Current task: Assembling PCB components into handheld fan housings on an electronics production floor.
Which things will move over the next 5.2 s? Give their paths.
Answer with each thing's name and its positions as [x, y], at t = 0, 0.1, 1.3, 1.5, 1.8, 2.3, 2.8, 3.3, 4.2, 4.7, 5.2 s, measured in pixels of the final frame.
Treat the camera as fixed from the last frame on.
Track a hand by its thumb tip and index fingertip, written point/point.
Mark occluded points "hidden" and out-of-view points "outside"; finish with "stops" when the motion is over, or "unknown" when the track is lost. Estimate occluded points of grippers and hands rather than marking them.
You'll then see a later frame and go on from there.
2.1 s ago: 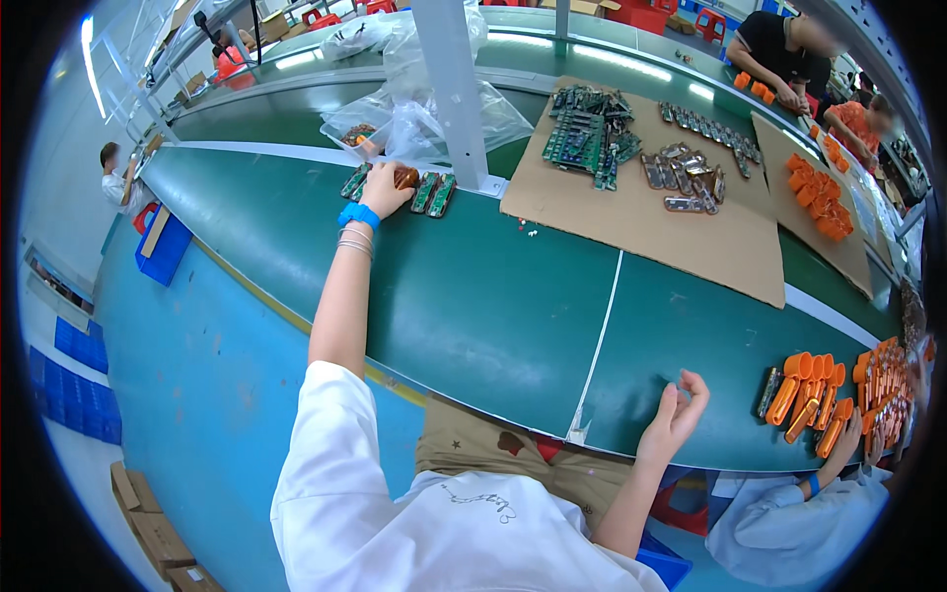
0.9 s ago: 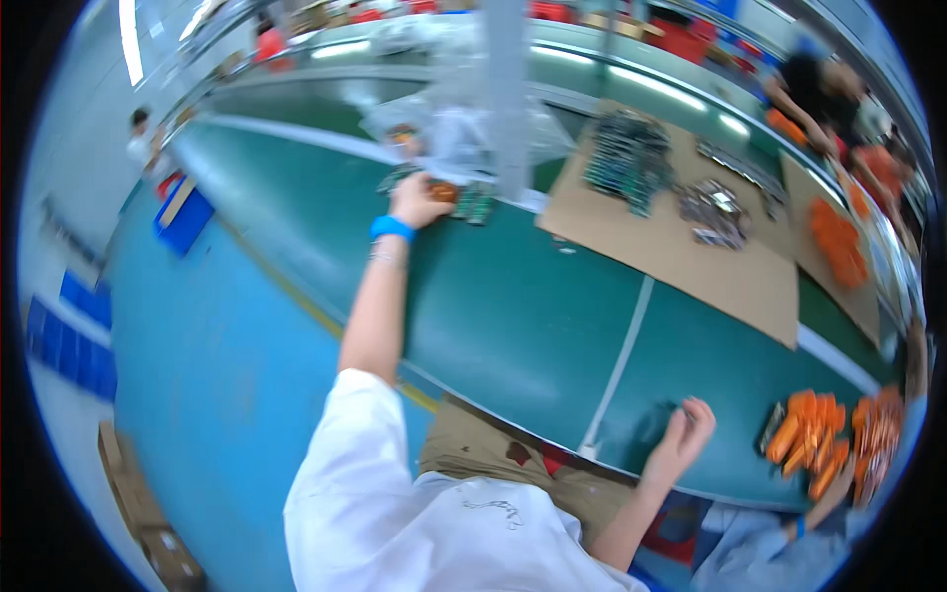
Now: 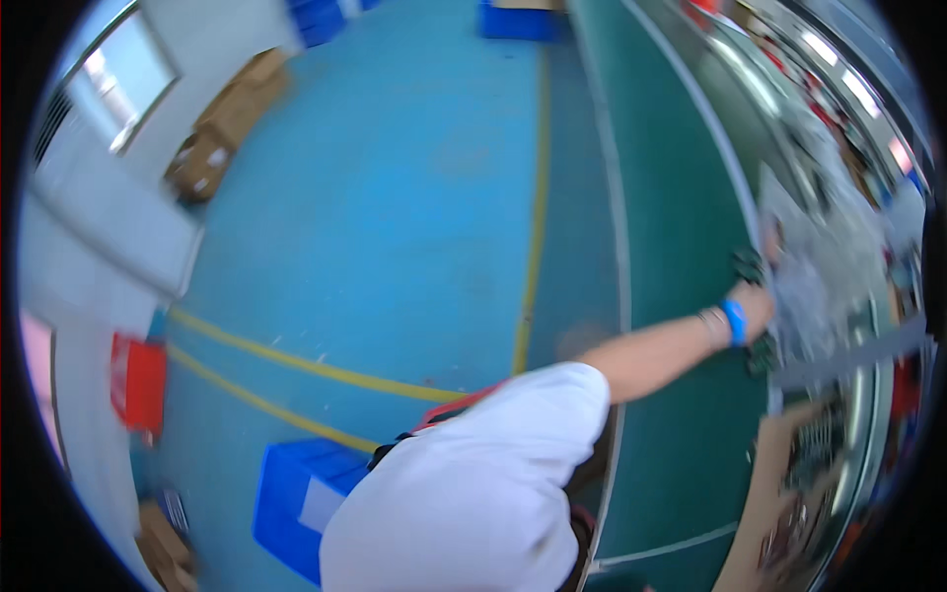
left hand: [753, 325]/[754, 315] [742, 313]/[742, 298] [736, 303]/[747, 277] [734, 301]/[747, 277] [732, 299]/[748, 278] [731, 299]/[747, 280] [733, 298]/[750, 280] [735, 299]/[752, 289] [734, 294]/[748, 287] [725, 294]/[745, 277] [733, 258]/[748, 250]
right hand: [651, 591]/[650, 587] [650, 588]/[652, 584] [633, 591]/[628, 583] stops

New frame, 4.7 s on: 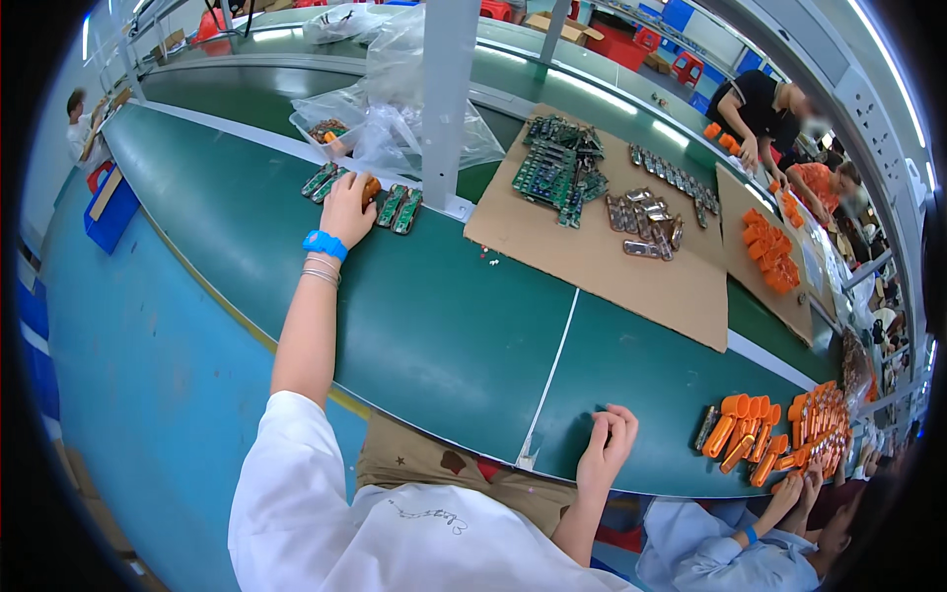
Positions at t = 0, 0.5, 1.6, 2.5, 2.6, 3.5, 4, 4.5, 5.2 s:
left hand: [369, 202]/[367, 174] [355, 173]/[359, 154] [506, 174]/[500, 149] [387, 180]/[371, 147] [455, 234]/[450, 197] [496, 304]/[515, 291] [498, 306]/[516, 294] [497, 307]/[514, 298] [501, 310]/[515, 308]
right hand: [602, 421]/[597, 422] [578, 397]/[580, 398] [568, 374]/[572, 374] [607, 316]/[621, 310] [604, 312]/[616, 306] [604, 321]/[607, 327] stops

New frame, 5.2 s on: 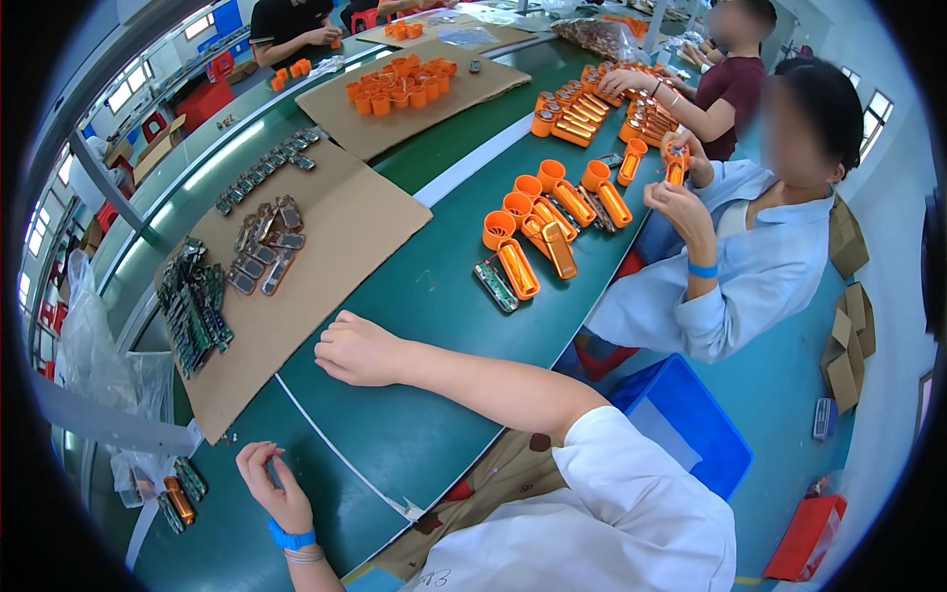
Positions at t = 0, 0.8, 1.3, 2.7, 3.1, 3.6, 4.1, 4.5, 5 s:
orange handheld fan housing: [676, 164] [676, 164] [676, 164] [676, 164] [676, 164] [676, 164] [411, 435] stops
green circuit board in copper-colored cover: [303, 163] [303, 163] [303, 163] [309, 157] [334, 457] [379, 508] [386, 506] [388, 490] [379, 487]
tiny red connector cap: hidden [396, 367] [396, 367] [396, 367] [396, 367] [396, 367] [404, 449] stops
left hand: [274, 462]/[273, 450] [272, 457]/[271, 448] [284, 455]/[283, 443] [313, 484]/[306, 461] [343, 503]/[306, 441] [364, 515]/[341, 471] [369, 511]/[357, 465] [382, 487]/[366, 452] [376, 482]/[357, 453]
right hand: [323, 367]/[336, 363] [520, 412]/[504, 409] [469, 414]/[464, 384] [315, 163]/[331, 151] [374, 475]/[353, 437] [433, 397]/[450, 363] [465, 471]/[467, 430] [433, 443]/[421, 438] [421, 439]/[417, 438]

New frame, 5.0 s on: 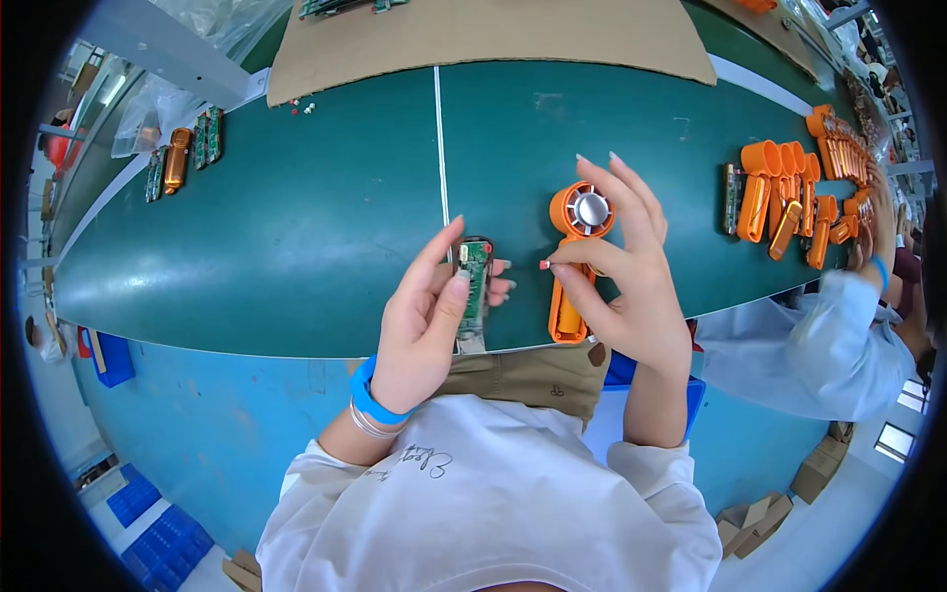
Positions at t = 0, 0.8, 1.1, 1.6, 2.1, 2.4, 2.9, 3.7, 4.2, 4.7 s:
orange handheld fan housing: [576, 258] [574, 259] [575, 264] [577, 258] [569, 258] [577, 254] [568, 260] [565, 260] [566, 237] [565, 231]
green circuit board in copper-colored cover: [472, 290] [418, 302] stops
left hand: [468, 280]/[469, 226] [529, 259]/[525, 251] [535, 275]/[529, 271] [539, 291]/[535, 278] [521, 295]/[519, 276] [529, 291]/[528, 280] [533, 281]/[526, 279] [533, 266]/[523, 272] [536, 275]/[527, 276] [527, 263]/[521, 263]
right hand: [567, 271]/[566, 268] [555, 269]/[554, 260] [560, 275]/[562, 270] [560, 280]/[559, 271] [548, 285]/[550, 272] [560, 277]/[558, 269] [566, 275]/[563, 265] [568, 268]/[567, 259] [558, 269]/[558, 262] [555, 265]/[554, 259]

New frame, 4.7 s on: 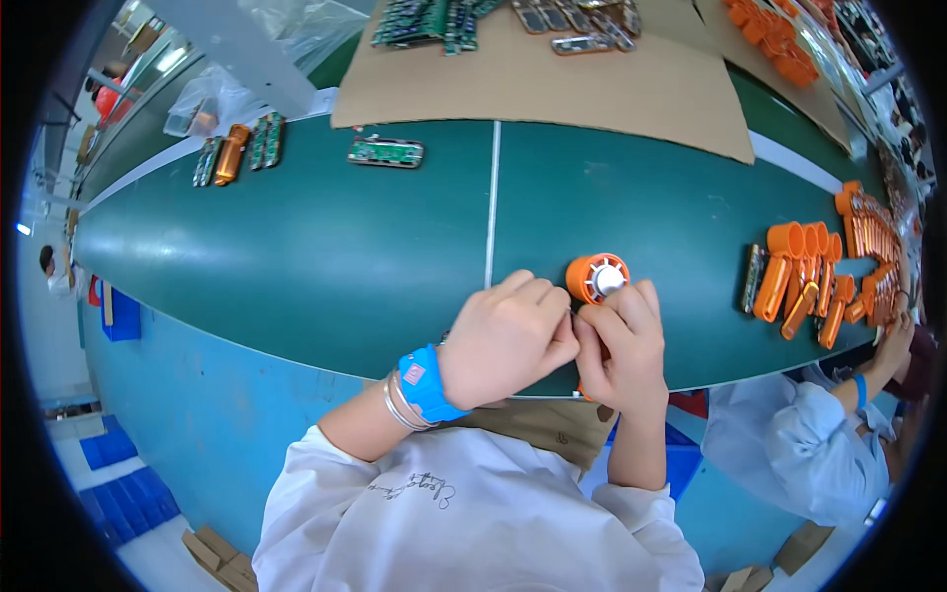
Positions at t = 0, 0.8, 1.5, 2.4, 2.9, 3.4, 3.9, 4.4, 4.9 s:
orange handheld fan housing: [596, 296] [593, 294] [591, 291] [607, 291] [611, 312] [610, 309] [611, 307] [610, 312] [608, 319]
green circuit board in copper-colored cover: [386, 152] [386, 152] [386, 152] [386, 152] [387, 152] [376, 176] [475, 257] [511, 280] [523, 292]
left hand: [557, 321]/[552, 319] [547, 318]/[533, 322] [543, 312]/[532, 318] [482, 258]/[487, 252] [384, 170]/[398, 133] [394, 194]/[367, 120] [428, 228]/[500, 187] [507, 315]/[525, 239] [514, 344]/[520, 257]
right hand: [583, 325]/[583, 320] [572, 325]/[576, 321] [573, 322]/[572, 315] [593, 319]/[596, 314] [603, 307]/[603, 302] [606, 303]/[606, 298] [607, 303]/[609, 300] stops

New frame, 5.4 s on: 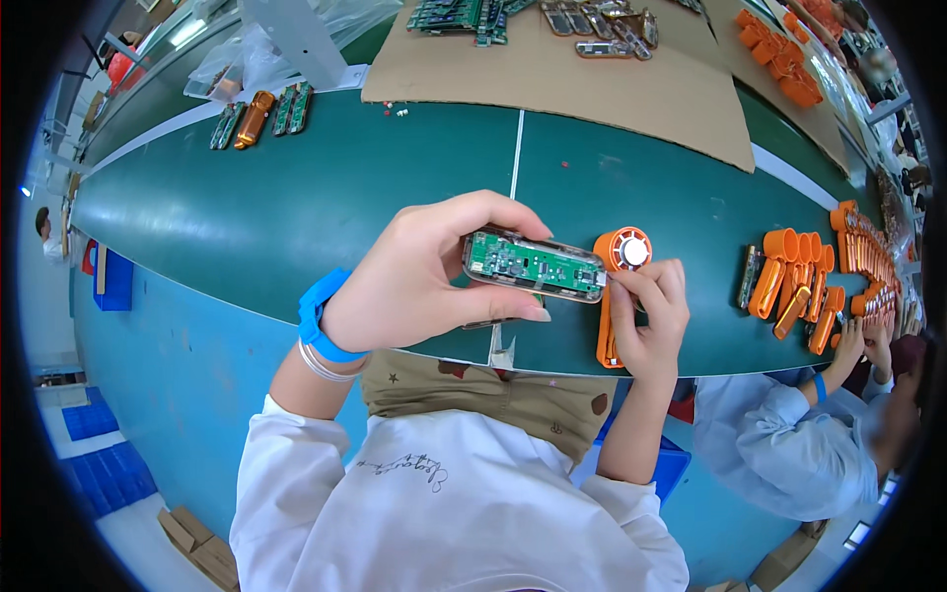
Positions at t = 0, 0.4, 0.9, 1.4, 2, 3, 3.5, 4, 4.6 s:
green circuit board in copper-colored cover: [534, 266] [537, 271] [545, 271] [544, 273] [563, 291] [589, 313] [593, 307] [590, 302] [614, 320]
left hand: [524, 323]/[541, 241] [527, 330]/[541, 242] [535, 334]/[543, 236] [535, 345]/[542, 239] [544, 361]/[551, 255] [572, 370]/[573, 285] [575, 363]/[578, 277] unknown

